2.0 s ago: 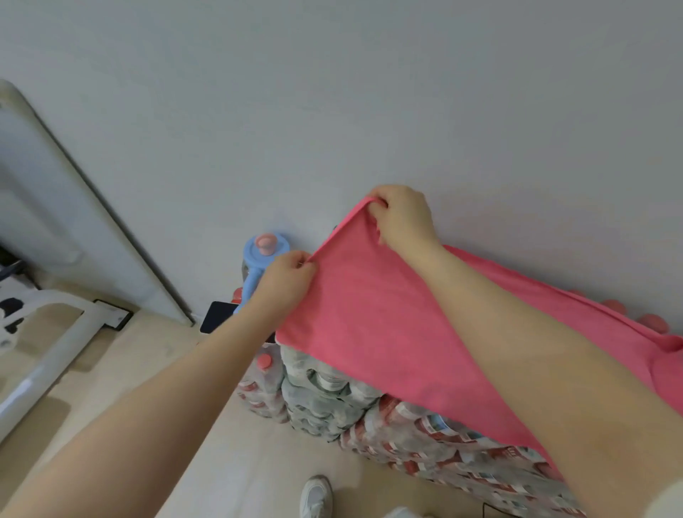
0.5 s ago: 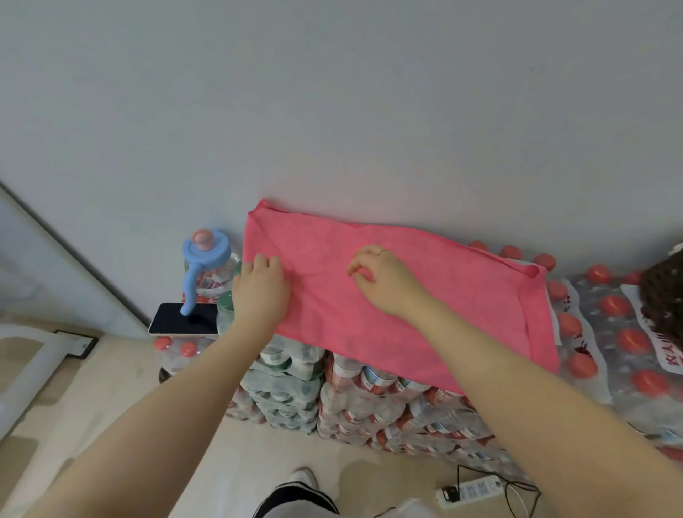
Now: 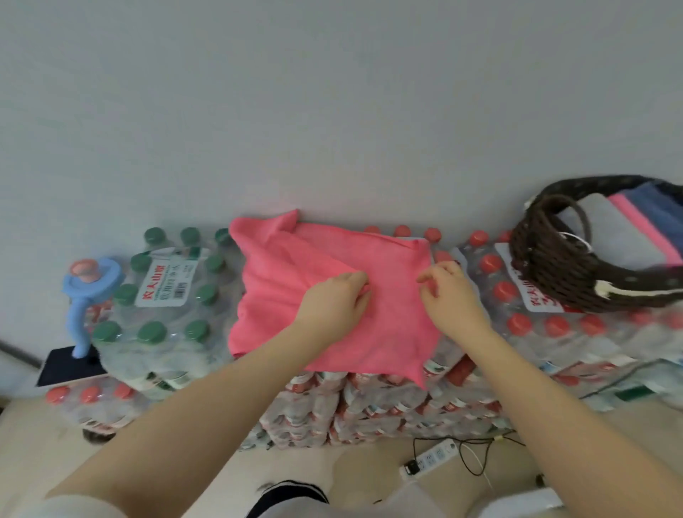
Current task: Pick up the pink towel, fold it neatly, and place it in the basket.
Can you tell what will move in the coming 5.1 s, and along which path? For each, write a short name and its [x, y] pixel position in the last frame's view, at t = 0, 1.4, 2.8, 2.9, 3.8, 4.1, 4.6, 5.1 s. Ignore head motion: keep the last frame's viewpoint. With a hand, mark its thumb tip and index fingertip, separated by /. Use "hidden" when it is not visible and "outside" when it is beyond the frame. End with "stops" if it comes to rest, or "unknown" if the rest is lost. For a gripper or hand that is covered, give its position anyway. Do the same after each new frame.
pink towel: [336, 278] [366, 302] [340, 465] [326, 504] outside [334, 508] [360, 309] [340, 289]
left hand: [370, 287]/[363, 283] [413, 323]/[416, 321] [312, 414]/[323, 456] [250, 462]/[264, 515] outside [191, 470]/[197, 450] [267, 230]/[262, 254] [279, 236]/[254, 203]
right hand: [430, 288]/[422, 285] [431, 341]/[428, 334] [353, 440]/[355, 350] [347, 475]/[350, 384] outside [484, 416]/[467, 401] [450, 219]/[442, 237] [405, 224]/[422, 204]

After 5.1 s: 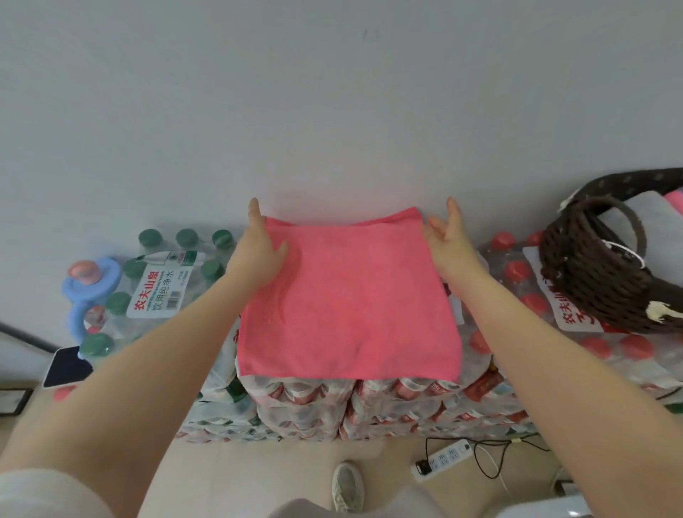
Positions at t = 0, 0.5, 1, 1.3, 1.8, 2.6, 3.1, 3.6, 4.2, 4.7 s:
pink towel: [348, 299] [342, 304] [344, 315] [348, 337] [350, 377] [336, 371] [337, 367] [354, 398] [350, 299] [372, 174]
left hand: [282, 240]/[255, 203] [250, 340]/[236, 335] [237, 353]/[245, 359] [255, 375]/[259, 376] [248, 436]/[242, 445] [249, 421]/[251, 423] [255, 424]/[246, 419] [200, 451]/[193, 405] [198, 234]/[162, 252] [230, 161]/[204, 140]
right hand: [421, 227]/[442, 204] [449, 336]/[454, 323] [462, 368]/[467, 359] [472, 400]/[461, 400] [473, 434]/[467, 431] [265, 433]/[261, 418] [291, 430]/[277, 416] [452, 388]/[464, 394] [523, 219]/[532, 185] [560, 157]/[558, 135]

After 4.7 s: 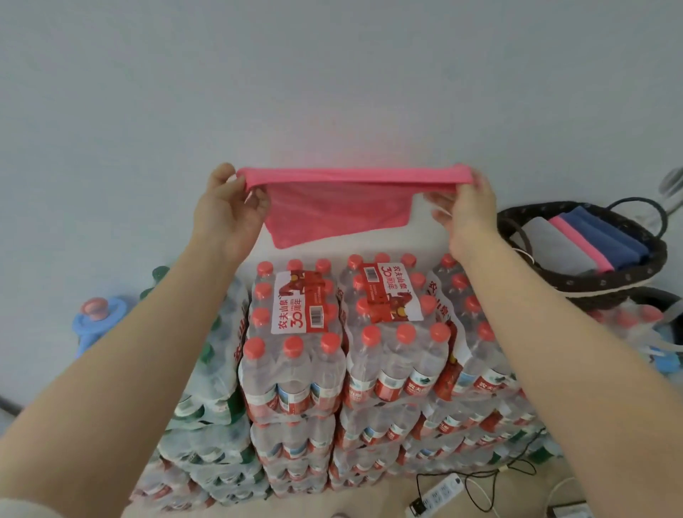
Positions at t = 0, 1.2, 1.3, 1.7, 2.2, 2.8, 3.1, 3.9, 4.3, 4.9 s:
pink towel: [344, 201] [342, 319] [341, 307] [339, 299] [337, 299] [332, 298] [347, 294] [327, 298] [325, 299] [341, 287]
left hand: [253, 195]/[241, 181] [256, 325]/[262, 334] [255, 303]/[261, 318] [273, 271]/[279, 275] [269, 265]/[259, 266] [313, 305]/[288, 269] [344, 298]/[341, 267] [324, 292]/[307, 261] [310, 288]/[282, 281] [325, 256]/[320, 255]
right hand: [456, 187]/[454, 175] [425, 300]/[417, 298] [416, 273]/[411, 281] [400, 266]/[397, 266] [389, 258]/[398, 255] [378, 287]/[398, 268] [384, 276]/[396, 279] [343, 278]/[346, 271] [330, 288]/[339, 274] [357, 274]/[360, 283]

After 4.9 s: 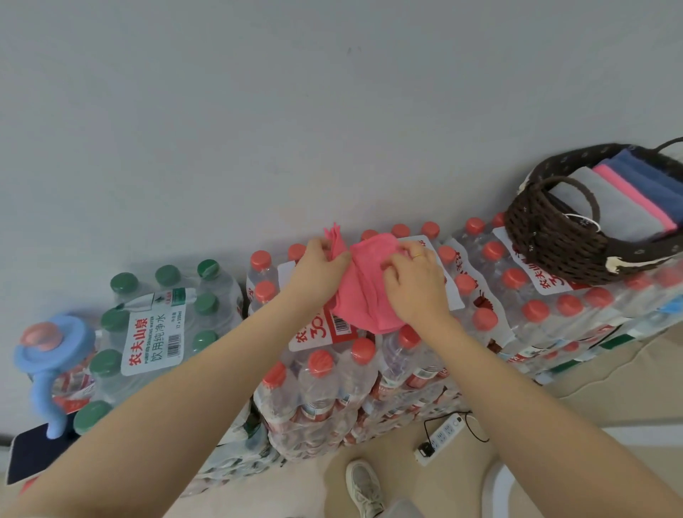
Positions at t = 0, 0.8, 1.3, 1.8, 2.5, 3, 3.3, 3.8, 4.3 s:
pink towel: [367, 283] [384, 282] [451, 290] [638, 184] [586, 195] [566, 207] [564, 202] [574, 211] [572, 203]
left hand: [346, 248]/[335, 245] [401, 311]/[389, 256] [428, 299]/[445, 249] [612, 140]/[623, 122] [579, 184]/[585, 178] [540, 206]/[564, 173] [544, 189]/[570, 166] [562, 213]/[585, 190] [556, 191]/[572, 174]
right hand: [387, 266]/[386, 271] [401, 279]/[403, 249] [472, 273]/[456, 254] [637, 188]/[583, 194] [595, 210]/[613, 156] [582, 237]/[572, 209] [580, 239]/[564, 246] [571, 234]/[599, 184] [588, 229]/[580, 196]

